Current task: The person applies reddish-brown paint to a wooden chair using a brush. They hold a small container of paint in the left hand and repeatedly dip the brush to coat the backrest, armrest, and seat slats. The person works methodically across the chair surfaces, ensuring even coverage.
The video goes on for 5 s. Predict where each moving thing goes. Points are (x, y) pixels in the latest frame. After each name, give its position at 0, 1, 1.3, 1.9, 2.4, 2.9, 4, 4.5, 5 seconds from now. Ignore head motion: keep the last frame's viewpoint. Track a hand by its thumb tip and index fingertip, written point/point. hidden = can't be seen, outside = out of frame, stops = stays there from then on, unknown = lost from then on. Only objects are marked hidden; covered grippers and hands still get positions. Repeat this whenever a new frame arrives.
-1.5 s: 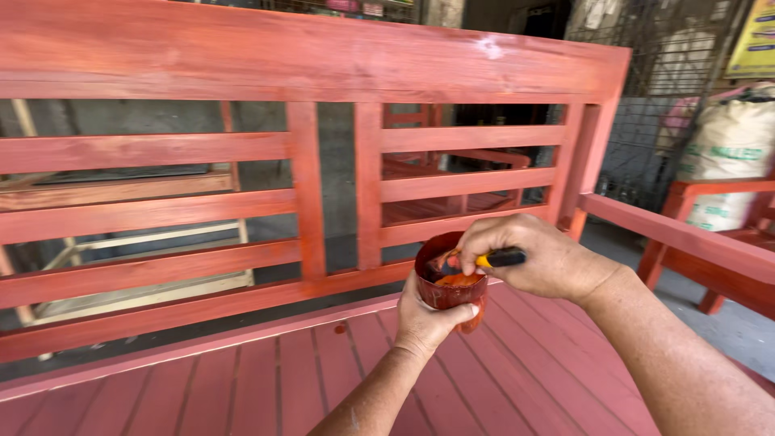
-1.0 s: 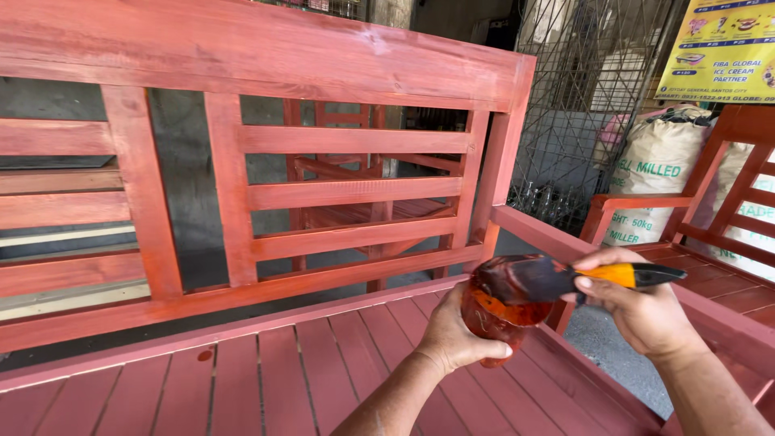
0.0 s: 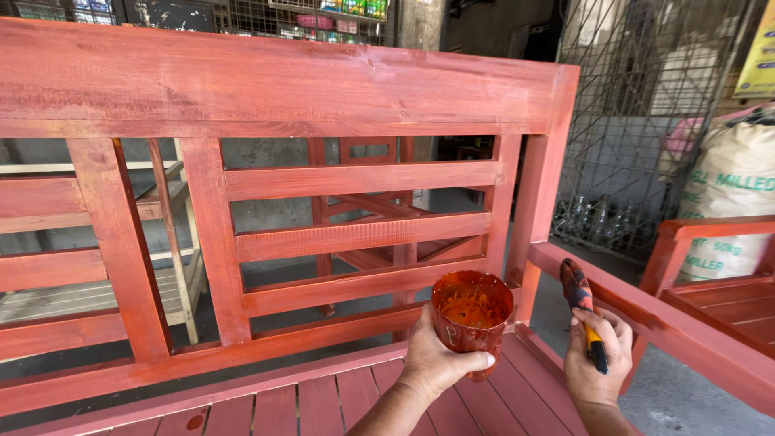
red paint container: (471, 317) (539, 333) (608, 357) (610, 343) (543, 325) (499, 323) (533, 333) (573, 366) (644, 388)
paintbrush with orange and black handle: (585, 312) (687, 349) outside outside (650, 394) (548, 313) (688, 388) (687, 372) outside
left hand: (489, 357)/(450, 295) (573, 385)/(517, 313) (647, 424)/(574, 333) (645, 398)/(575, 320) (574, 367)/(517, 311) (524, 359)/(477, 308) (567, 373)/(508, 314) (610, 426)/(538, 338) outside/(606, 362)
right hand: (575, 319)/(580, 310) (675, 358)/(683, 358) outside outside (634, 433)/(626, 411) (544, 341)/(541, 319) (672, 397)/(682, 395) (676, 389)/(683, 380) outside

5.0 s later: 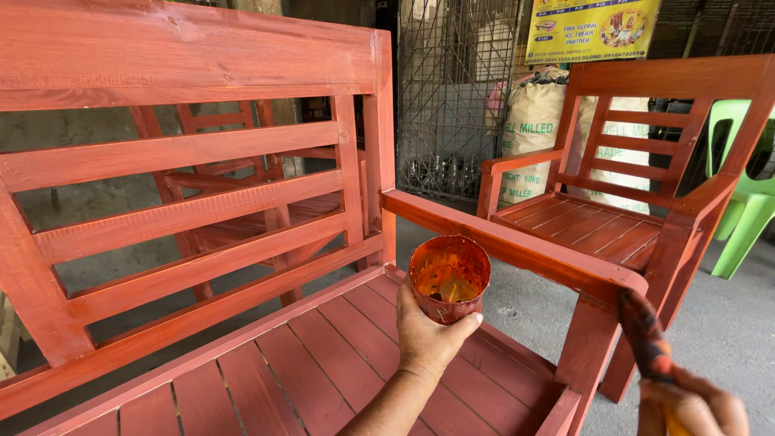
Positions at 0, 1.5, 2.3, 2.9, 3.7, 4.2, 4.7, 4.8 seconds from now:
red paint container: (449, 279) (451, 267) (473, 297) (492, 310) (473, 293) (459, 291) (477, 289) (479, 290)
paintbrush with orange and black handle: (655, 361) (543, 314) (624, 235) (505, 315) (567, 314) (555, 319) (551, 318) (558, 320)
left hand: (477, 314)/(426, 269) (481, 301)/(433, 262) (493, 334)/(444, 277) (514, 355)/(472, 280) (492, 333)/(444, 281) (480, 328)/(432, 279) (498, 325)/(452, 274) (502, 328)/(455, 276)
right hand: (638, 383)/(642, 384) (547, 353)/(526, 338) (613, 249)/(607, 234) (505, 328)/(495, 318) (588, 344)/(567, 339) (566, 360)/(546, 353) (561, 357)/(535, 346) (563, 358)/(541, 349)

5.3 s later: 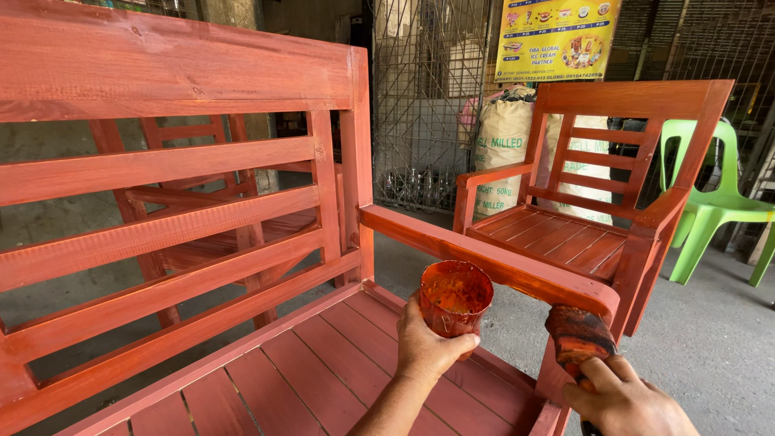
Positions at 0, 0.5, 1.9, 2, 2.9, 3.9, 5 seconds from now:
red paint container: (454, 299) (461, 301) (491, 309) (488, 308) (479, 307) (465, 301) (460, 303)
paintbrush with orange and black handle: (586, 363) (604, 364) (593, 395) (626, 354) (611, 349) (577, 345) (538, 347)
left hand: (476, 337)/(431, 287) (481, 339)/(437, 286) (513, 353)/(462, 296) (511, 351)/(460, 295) (501, 348)/(452, 295) (488, 340)/(440, 291) (485, 340)/(436, 291)
right hand: (580, 408)/(573, 396) (625, 393)/(606, 393) (603, 411)/(592, 405) (629, 374)/(622, 370) (614, 360)/(604, 350) (588, 389)/(565, 374) (543, 387)/(518, 365)

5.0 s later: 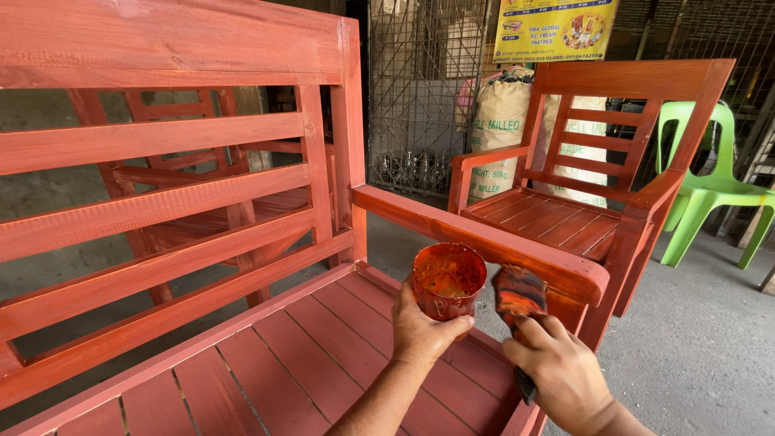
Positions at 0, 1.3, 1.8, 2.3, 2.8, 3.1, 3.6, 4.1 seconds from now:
red paint container: (448, 282) (441, 284) (425, 280) (408, 283) (429, 325) (413, 337) (372, 334) (304, 322)
paintbrush with orange and black handle: (523, 325) (563, 337) (522, 315) (504, 305) (460, 315) (417, 339) (402, 333) (400, 285)
left hand: (472, 318)/(425, 271) (465, 317)/(418, 274) (452, 312)/(405, 273) (435, 316)/(384, 277) (451, 360)/(406, 303) (440, 363)/(394, 306) (387, 368)/(364, 317) (322, 356)/(284, 318)
right hand: (526, 363)/(503, 342) (563, 375)/(549, 363) (526, 354)/(506, 341) (512, 341)/(490, 330) (466, 328)/(454, 315) (411, 354)/(402, 340) (418, 343)/(392, 340) (404, 292)/(401, 286)

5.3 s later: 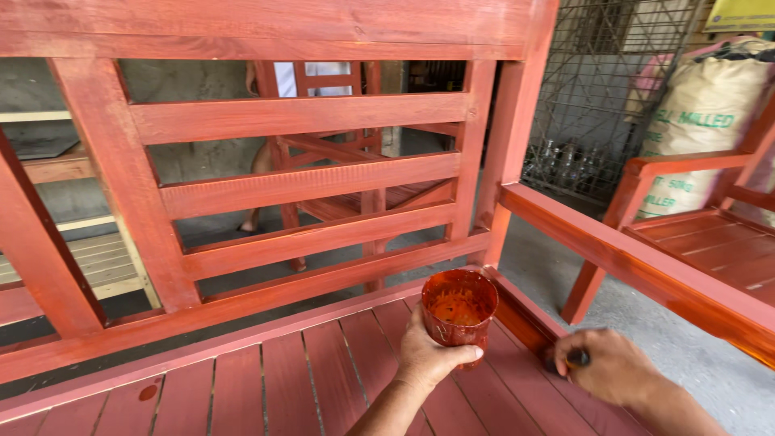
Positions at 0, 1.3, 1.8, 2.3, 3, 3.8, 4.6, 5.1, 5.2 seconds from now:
red paint container: (459, 310) (423, 294) (471, 300) (498, 298) (482, 292) (452, 286) (452, 287) (532, 302) (532, 296)
paintbrush with orange and black handle: (562, 360) (484, 272) (589, 358) (686, 435) (682, 409) (528, 298) (571, 319) outside (702, 430)
left hand: (479, 353)/(437, 298) (442, 329)/(409, 287) (494, 342)/(455, 287) (525, 346)/(482, 284) (509, 336)/(467, 279) (473, 324)/(436, 276) (473, 326)/(432, 279) (562, 350)/(511, 286) (560, 346)/(510, 281)
right hand: (586, 376)/(573, 376) (485, 275)/(482, 276) (592, 363)/(581, 360) outside/(660, 423) (673, 410)/(671, 392) (520, 302)/(526, 297) (567, 310)/(569, 304) (687, 405)/(692, 400) (689, 394)/(704, 398)

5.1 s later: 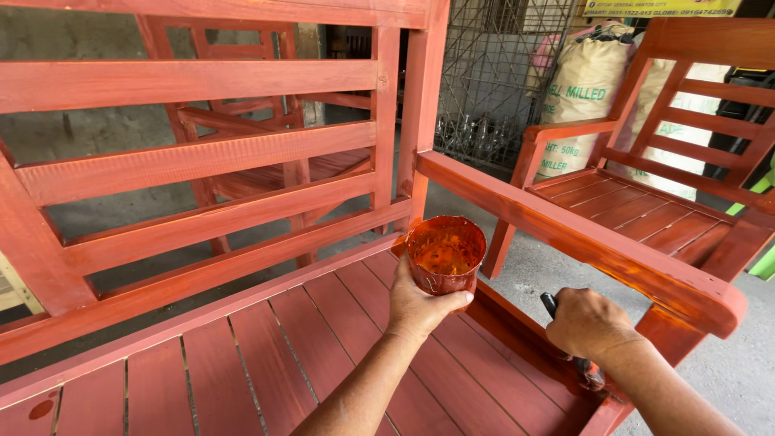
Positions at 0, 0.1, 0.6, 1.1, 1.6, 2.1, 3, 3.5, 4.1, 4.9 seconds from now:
red paint container: (444, 257) (444, 252) (388, 244) (344, 243) (340, 246) (358, 238) (408, 245) (408, 234) (393, 235) (408, 235)
paintbrush with orange and black handle: (574, 348) (575, 341) (526, 341) (436, 266) (424, 247) (416, 249) (545, 342) (571, 346) (559, 359) (564, 357)
left hand: (470, 294)/(427, 246) (468, 291)/(425, 242) (413, 279)/(371, 238) (369, 274)/(326, 236) (363, 277)/(319, 241) (382, 269)/(340, 230) (436, 278)/(393, 236) (438, 272)/(394, 227) (424, 271)/(379, 227) (436, 270)/(392, 227)
right hand: (565, 324)/(569, 320) (566, 315)/(576, 317) (517, 322)/(521, 329) (429, 263)/(432, 265) (428, 240)/(431, 243) (412, 237)/(419, 244) (541, 327)/(550, 328) (554, 314)/(561, 313) (543, 332)/(545, 327) (539, 330)/(545, 321)

